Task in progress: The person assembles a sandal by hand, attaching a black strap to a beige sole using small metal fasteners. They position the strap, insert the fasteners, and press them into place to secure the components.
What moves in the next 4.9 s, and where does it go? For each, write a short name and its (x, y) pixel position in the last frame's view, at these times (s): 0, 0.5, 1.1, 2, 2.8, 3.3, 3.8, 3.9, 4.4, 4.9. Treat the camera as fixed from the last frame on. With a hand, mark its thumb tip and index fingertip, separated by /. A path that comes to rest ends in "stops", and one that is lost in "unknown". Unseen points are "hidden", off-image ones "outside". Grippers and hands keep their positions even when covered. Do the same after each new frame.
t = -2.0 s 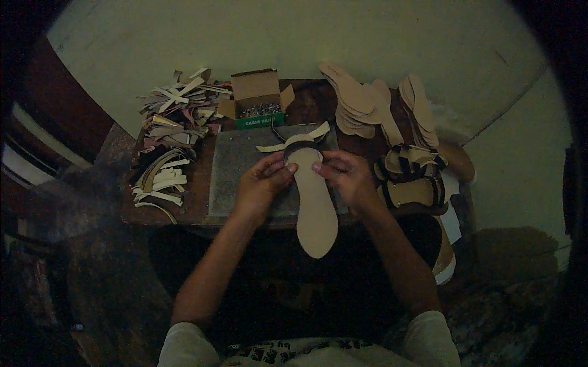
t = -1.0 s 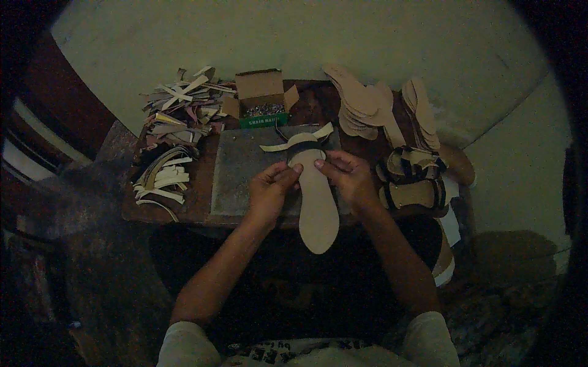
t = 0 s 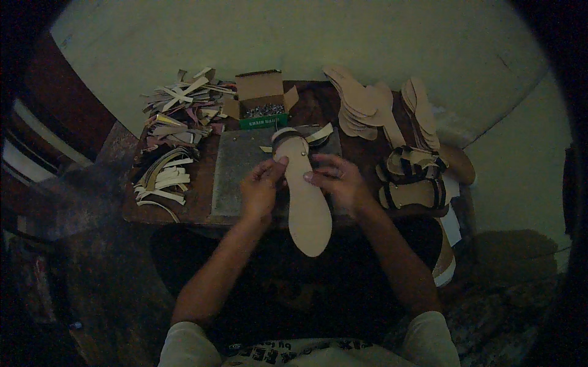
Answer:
beige sandal sole with heel strap: (303, 190) (296, 172) (288, 154) (286, 147) (297, 142) (315, 144) (317, 144) stops
black strap: (307, 143) (307, 143) (312, 143) (324, 132) (303, 149) (319, 146) (321, 148) (323, 148) stops
left hand: (284, 161)/(282, 166) (278, 157)/(275, 156) (285, 160)/(284, 151) (282, 163)/(274, 146) (291, 164)/(282, 151) (295, 164)/(298, 157) (294, 172)/(297, 166) (296, 172)/(298, 162) (296, 178)/(296, 166) (293, 170)/(299, 163)
right hand: (309, 171)/(311, 166) (306, 167)/(306, 165) (321, 151)/(321, 146) (354, 144)/(346, 149) (323, 157)/(327, 150) (318, 159)/(321, 159) (322, 156)/(324, 157) (323, 157)/(325, 158) (327, 160)/(327, 156) (328, 159)/(328, 156)

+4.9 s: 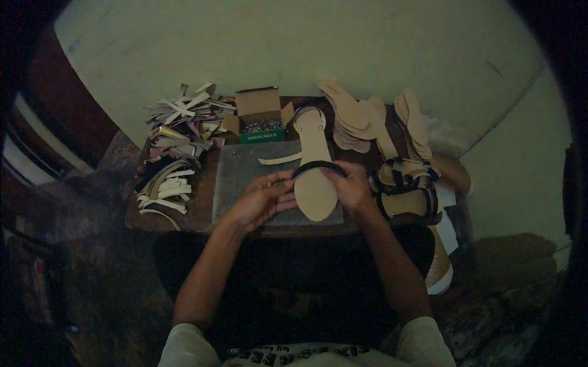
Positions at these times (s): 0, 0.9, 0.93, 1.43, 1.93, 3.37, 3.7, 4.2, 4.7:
beige sandal sole with heel strap: (314, 157) (315, 155) (315, 155) (314, 156) (297, 146) (300, 143) (299, 146) (301, 147) (313, 146)
black strap: (319, 164) (320, 167) (321, 167) (321, 167) (304, 160) (289, 159) (296, 153) (290, 165) (297, 159)
left hand: (289, 182)/(295, 175) (289, 180)/(299, 178) (290, 180)/(299, 178) (292, 180)/(300, 178) (289, 177)/(287, 168) (276, 164)/(271, 153) (276, 166)/(271, 157) (275, 166)/(272, 160) (266, 163)/(276, 160)
right hand: (322, 172)/(322, 169) (322, 165)/(324, 166) (322, 165)/(324, 165) (323, 166)/(323, 166) (320, 169)/(327, 158) (309, 180)/(308, 170) (314, 173)/(320, 163) (298, 193)/(307, 181) (297, 191)/(308, 182)

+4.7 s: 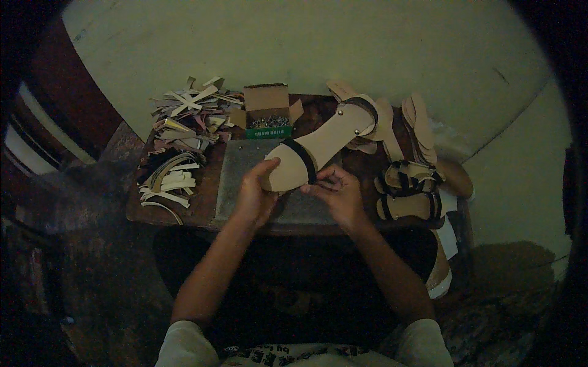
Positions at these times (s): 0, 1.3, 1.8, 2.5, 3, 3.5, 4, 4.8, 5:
beige sandal sole with heel strap: (322, 145) (316, 150) (316, 159) (322, 186) (322, 189) (324, 192) (327, 190) (275, 135) (284, 140)
black strap: (305, 157) (298, 159) (300, 168) (317, 187) (318, 190) (318, 189) (317, 189) (261, 144) (271, 149)
left hand: (274, 159)/(284, 157) (285, 165)/(284, 161) (288, 169)/(285, 165) (302, 187)/(299, 180) (303, 190)/(301, 183) (303, 186)/(303, 184) (304, 187)/(299, 182) (248, 150)/(247, 146) (258, 153)/(256, 149)
right hand: (304, 189)/(315, 180) (309, 184)/(312, 180) (315, 196)/(315, 176) (312, 215)/(309, 160) (311, 221)/(307, 167) (316, 217)/(308, 166) (316, 223)/(312, 166) (311, 187)/(311, 176) (307, 186)/(307, 178)

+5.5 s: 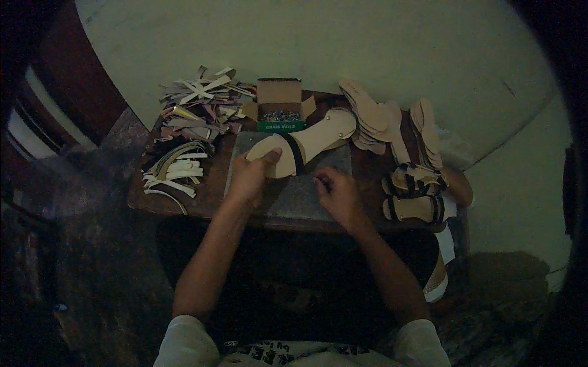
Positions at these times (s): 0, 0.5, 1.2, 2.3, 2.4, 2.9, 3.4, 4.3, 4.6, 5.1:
beige sandal sole with heel strap: (308, 144) (311, 150) (325, 176) (326, 184) stops
black strap: (296, 150) (300, 154) (322, 179) (333, 182) stops
left hand: (279, 150)/(277, 147) (284, 154)/(281, 151) (309, 176)/(305, 170) (317, 181)/(314, 173) (317, 181)/(313, 173) (318, 181)/(314, 172) (317, 182)/(314, 173) stops
right hand: (319, 182)/(319, 177) (325, 179)/(327, 173) (329, 186)/(329, 177) (328, 180)/(333, 168) (328, 179)/(332, 169) (336, 177)/(333, 169) stops

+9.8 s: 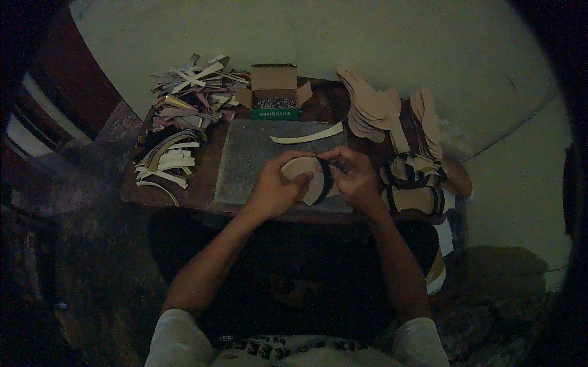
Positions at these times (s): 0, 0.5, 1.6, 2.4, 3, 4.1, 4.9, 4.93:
beige sandal sole with heel strap: (321, 179) (321, 181) (305, 133) (303, 121) (297, 128) (298, 197) (291, 207) (291, 207)
black strap: (327, 178) (328, 180) (294, 141) (295, 137) (296, 145) (316, 194) (320, 185) (319, 185)
small metal tack: hidden hidden (306, 171) (319, 160) (318, 161) (323, 170) (317, 168) (315, 168)
left hand: (311, 176)/(312, 159) (311, 178)/(314, 161) (279, 144)/(273, 133) (283, 145)/(268, 136) (291, 156)/(276, 154) (299, 185)/(304, 166) (304, 185)/(302, 178) (304, 185)/(303, 179)
right hand: (328, 167)/(324, 157) (326, 166)/(325, 157) (308, 171)/(309, 168) (323, 159)/(322, 155) (320, 160)/(317, 160) (327, 175)/(325, 170) stops

